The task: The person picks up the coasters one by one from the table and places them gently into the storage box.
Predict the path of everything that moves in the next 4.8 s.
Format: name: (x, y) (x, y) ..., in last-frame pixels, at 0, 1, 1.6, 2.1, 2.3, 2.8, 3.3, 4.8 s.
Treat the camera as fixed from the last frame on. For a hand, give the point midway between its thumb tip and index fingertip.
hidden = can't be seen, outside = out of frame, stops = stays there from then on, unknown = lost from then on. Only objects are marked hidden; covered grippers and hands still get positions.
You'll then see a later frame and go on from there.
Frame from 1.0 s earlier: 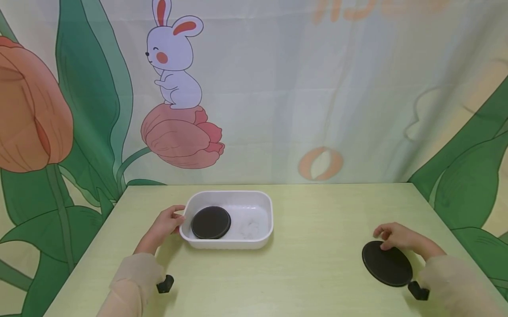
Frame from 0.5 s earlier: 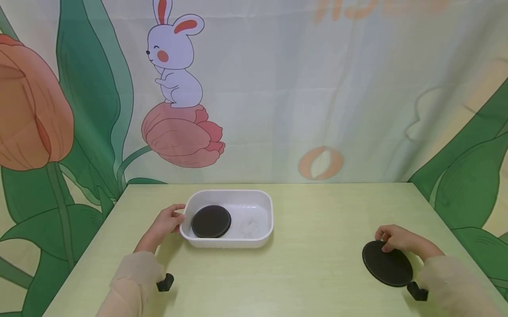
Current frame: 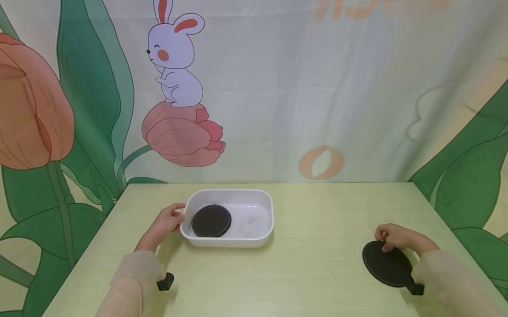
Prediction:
round black coaster: (387, 263) (386, 269) (362, 262) (316, 237) (297, 227) (256, 208) (226, 207) (211, 219)
right hand: (372, 238) (370, 239) (356, 234) (322, 216) (306, 209) (271, 196) (244, 197) (230, 211)

